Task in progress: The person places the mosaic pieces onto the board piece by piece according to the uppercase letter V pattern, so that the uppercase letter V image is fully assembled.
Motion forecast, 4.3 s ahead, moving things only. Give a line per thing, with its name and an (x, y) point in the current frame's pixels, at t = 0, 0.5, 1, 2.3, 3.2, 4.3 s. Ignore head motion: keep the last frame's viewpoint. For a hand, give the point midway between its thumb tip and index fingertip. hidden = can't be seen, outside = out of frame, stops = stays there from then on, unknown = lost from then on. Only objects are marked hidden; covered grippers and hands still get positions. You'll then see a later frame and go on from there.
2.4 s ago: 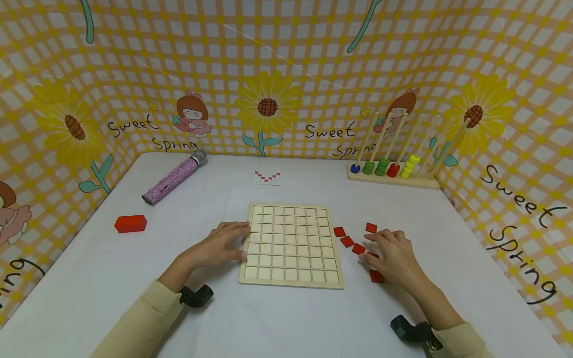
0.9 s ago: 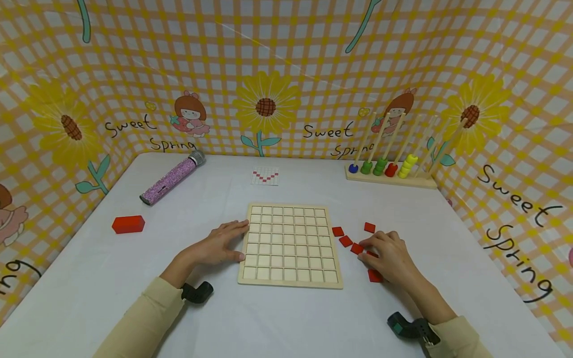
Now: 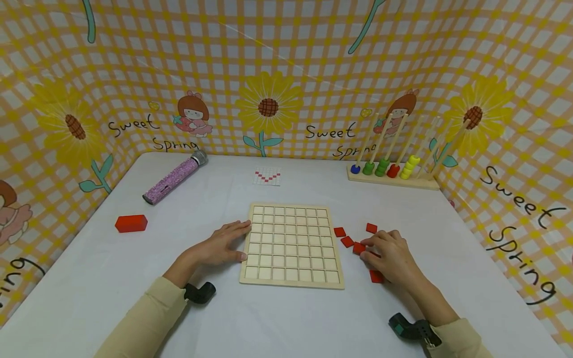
red square mosaic tile: (359, 248) (352, 246) (339, 245) (299, 257) (292, 260) (292, 261)
right hand: (375, 248) (368, 246) (356, 244) (316, 255) (308, 259) (320, 253)

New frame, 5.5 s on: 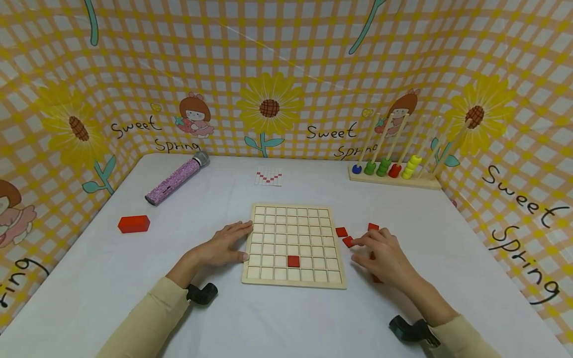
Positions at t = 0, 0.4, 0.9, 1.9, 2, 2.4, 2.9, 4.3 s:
red square mosaic tile: (376, 257) (376, 257) (376, 257) (376, 257) (376, 257) (375, 256) (366, 254) (315, 252)
right hand: (366, 251) (380, 253) (388, 257) (391, 258) (392, 258) (391, 257) (381, 253) (331, 250)

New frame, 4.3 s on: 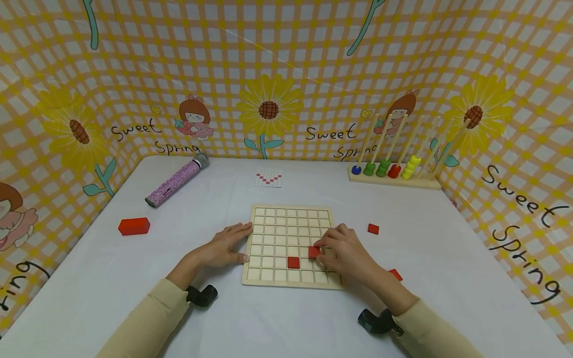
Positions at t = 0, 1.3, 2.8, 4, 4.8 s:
red square mosaic tile: (314, 253) (282, 251) stops
right hand: (331, 251) (299, 249) (298, 249) (332, 238) (365, 234)

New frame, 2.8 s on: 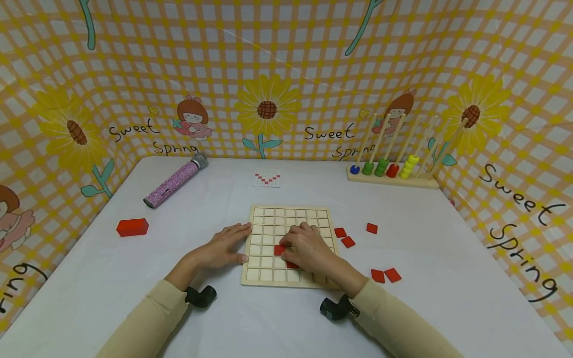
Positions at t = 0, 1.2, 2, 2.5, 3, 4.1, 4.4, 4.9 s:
right hand: (297, 249) (330, 237) (364, 234) (366, 240) (363, 242) (366, 245) (366, 244) (360, 246)

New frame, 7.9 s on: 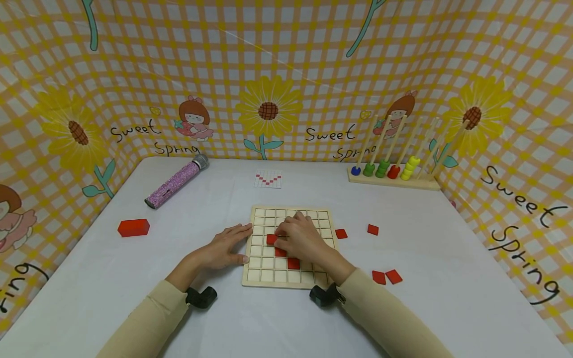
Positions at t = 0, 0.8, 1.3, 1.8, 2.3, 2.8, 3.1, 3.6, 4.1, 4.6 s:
right hand: (291, 238) (288, 240) (288, 239) (293, 238) (315, 234) (339, 233) (347, 234) (355, 233) stops

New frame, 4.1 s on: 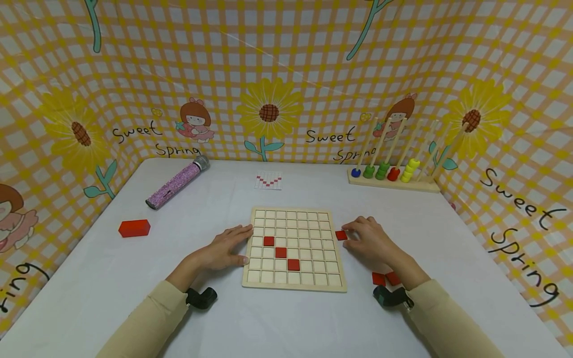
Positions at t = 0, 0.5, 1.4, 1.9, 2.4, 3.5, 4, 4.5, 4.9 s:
red square mosaic tile: (341, 235) (341, 235) (341, 236) (339, 234) (323, 234) (289, 230) (276, 228) (269, 229) (264, 228)
right hand: (357, 235) (358, 235) (361, 236) (357, 235) (342, 235) (308, 231) (295, 229) (288, 229) (283, 229)

